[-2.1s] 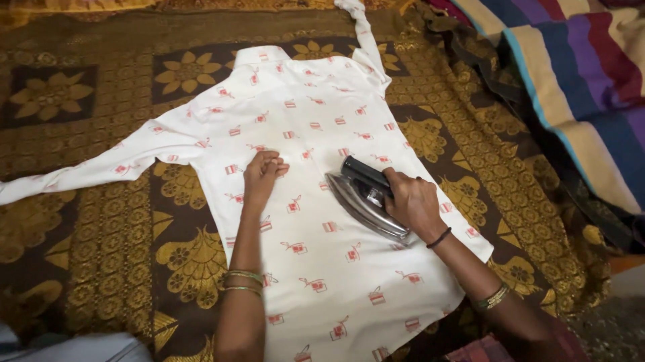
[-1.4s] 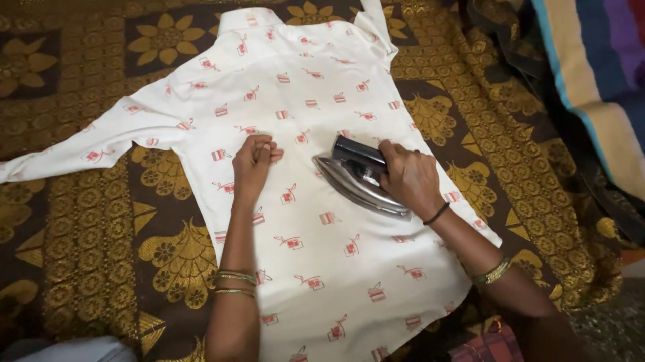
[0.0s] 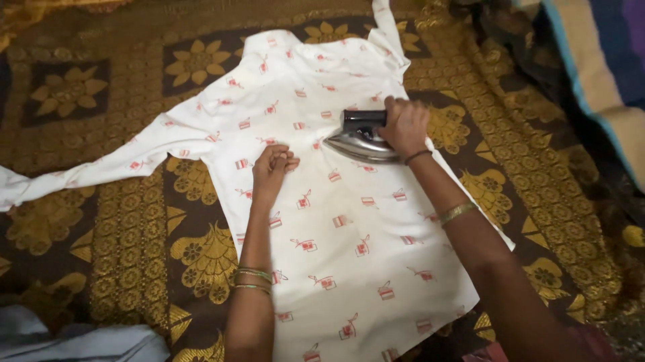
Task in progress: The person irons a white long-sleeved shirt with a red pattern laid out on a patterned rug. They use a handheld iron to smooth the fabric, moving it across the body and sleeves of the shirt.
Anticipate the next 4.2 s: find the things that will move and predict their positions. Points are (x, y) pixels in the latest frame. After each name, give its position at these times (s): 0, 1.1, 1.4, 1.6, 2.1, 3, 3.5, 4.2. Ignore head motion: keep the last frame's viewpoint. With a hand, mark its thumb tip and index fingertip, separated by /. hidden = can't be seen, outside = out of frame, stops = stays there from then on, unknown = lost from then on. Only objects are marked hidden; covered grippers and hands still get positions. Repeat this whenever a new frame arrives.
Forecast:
metal clothes iron with black handle: (365, 139) (391, 143) (380, 112) (379, 96) (380, 106) (406, 209) (364, 152) (345, 124)
right hand: (380, 126)/(388, 111) (403, 139)/(412, 108) (388, 106)/(402, 79) (382, 84)/(397, 57) (392, 100)/(397, 66) (420, 208)/(418, 175) (375, 148)/(379, 116) (347, 120)/(360, 90)

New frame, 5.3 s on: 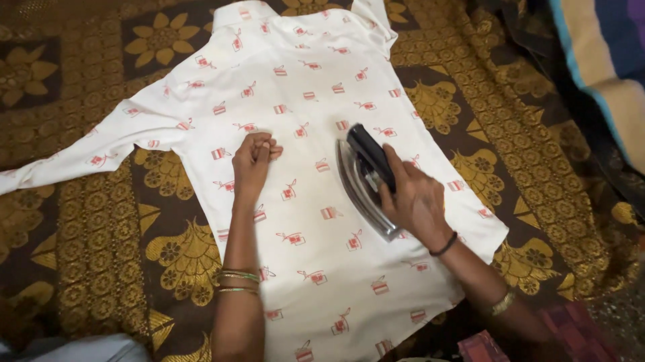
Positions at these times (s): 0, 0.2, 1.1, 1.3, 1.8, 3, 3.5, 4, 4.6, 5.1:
metal clothes iron with black handle: (369, 184) (352, 147) (343, 132) (364, 168) (436, 224) (407, 96) (410, 104) (438, 169) (465, 228) (403, 243)
right hand: (385, 184)/(389, 143) (364, 146)/(370, 109) (349, 129)/(361, 96) (373, 165)/(385, 129) (461, 228)/(471, 191) (420, 87)/(433, 66) (421, 100)/(437, 71) (454, 172)/(469, 135) (495, 236)/(498, 201) (433, 230)/(418, 211)

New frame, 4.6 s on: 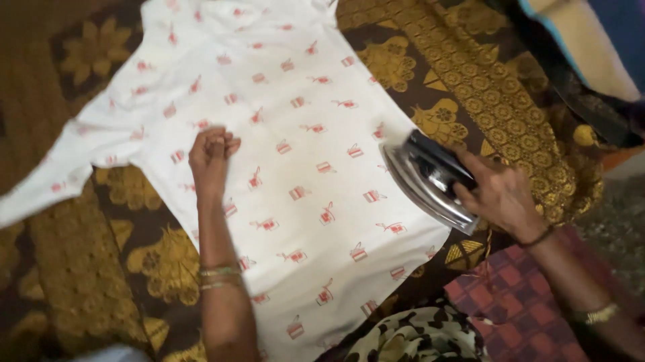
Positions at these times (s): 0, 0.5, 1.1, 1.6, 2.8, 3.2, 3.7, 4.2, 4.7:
metal clothes iron with black handle: (433, 181) (375, 206) (342, 193) (337, 227) (189, 184) (229, 230) (223, 208) (130, 174) (167, 215)
left hand: (220, 136)/(224, 129) (216, 139)/(215, 131) (218, 139)/(220, 133) (192, 145)/(195, 136) (124, 160)/(118, 151) (228, 203)/(187, 185) (229, 210)/(174, 181) (122, 168)/(59, 141) (165, 213)/(101, 185)
right hand: (462, 183)/(460, 148) (401, 188)/(384, 172) (366, 176)/(351, 156) (354, 200)/(343, 183) (194, 172)/(186, 143) (239, 221)/(229, 206) (320, 159)/(317, 148) (323, 155)/(320, 147) (323, 152)/(322, 146)

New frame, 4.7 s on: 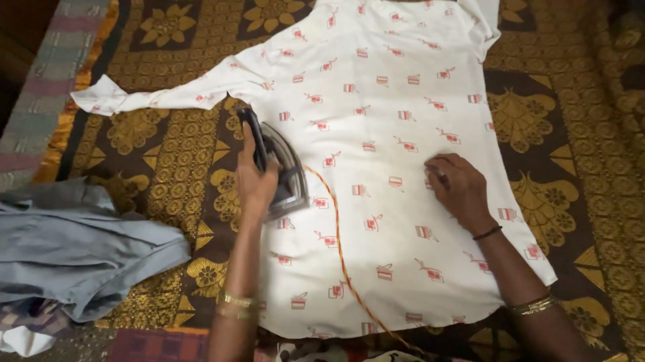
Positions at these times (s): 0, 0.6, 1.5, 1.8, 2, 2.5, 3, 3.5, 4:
metal clothes iron with black handle: (274, 166) (266, 130) (278, 167) (270, 138) (264, 121) (265, 155) (268, 167) (260, 132) (276, 174)
left hand: (274, 164)/(243, 124) (262, 124)/(234, 90) (278, 163)/(255, 125) (269, 133)/(244, 101) (262, 111)/(241, 80) (264, 143)/(239, 111) (261, 159)/(244, 129) (252, 119)/(229, 97) (270, 161)/(258, 142)

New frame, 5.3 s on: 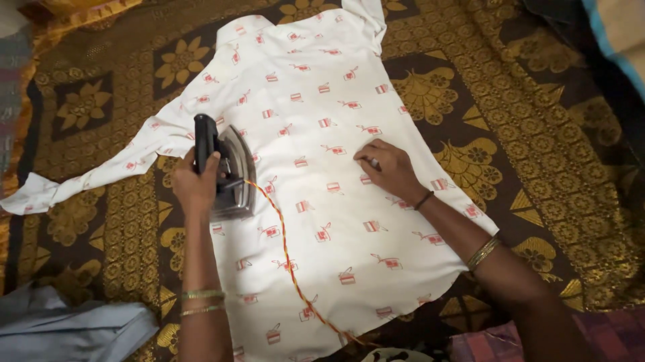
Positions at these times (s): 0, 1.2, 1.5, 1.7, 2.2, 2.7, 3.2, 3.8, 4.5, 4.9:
metal clothes iron with black handle: (224, 169) (225, 138) (229, 150) (236, 170) (246, 189) (244, 158) (241, 135) (246, 151) (261, 201) (258, 173)
left hand: (217, 154)/(206, 150) (217, 126)/(203, 123) (220, 134)/(207, 136) (228, 156)/(217, 158) (241, 180)/(228, 175) (238, 149)/(225, 141) (237, 122)/(225, 120) (241, 143)/(225, 141) (256, 197)/(238, 185) (254, 171)/(235, 157)

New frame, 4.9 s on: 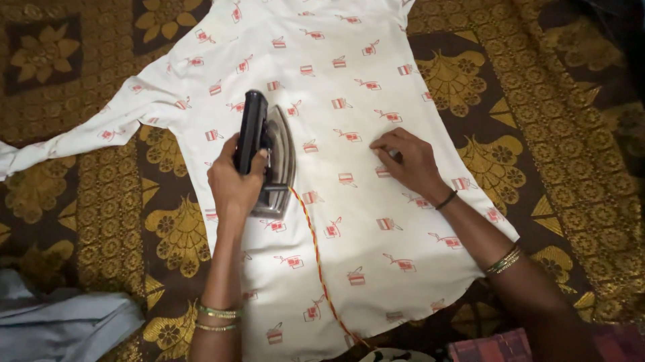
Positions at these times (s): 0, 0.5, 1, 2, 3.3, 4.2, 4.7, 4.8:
metal clothes iron with black handle: (266, 156) (270, 114) (272, 121) (287, 203) (283, 111) (294, 215) (295, 189) (295, 178)
left hand: (262, 154)/(240, 135) (266, 106)/(247, 90) (271, 110)/(252, 105) (281, 206)/(262, 188) (281, 99)/(266, 97) (287, 220)/(269, 197) (286, 190)/(269, 169) (286, 181)/(270, 161)

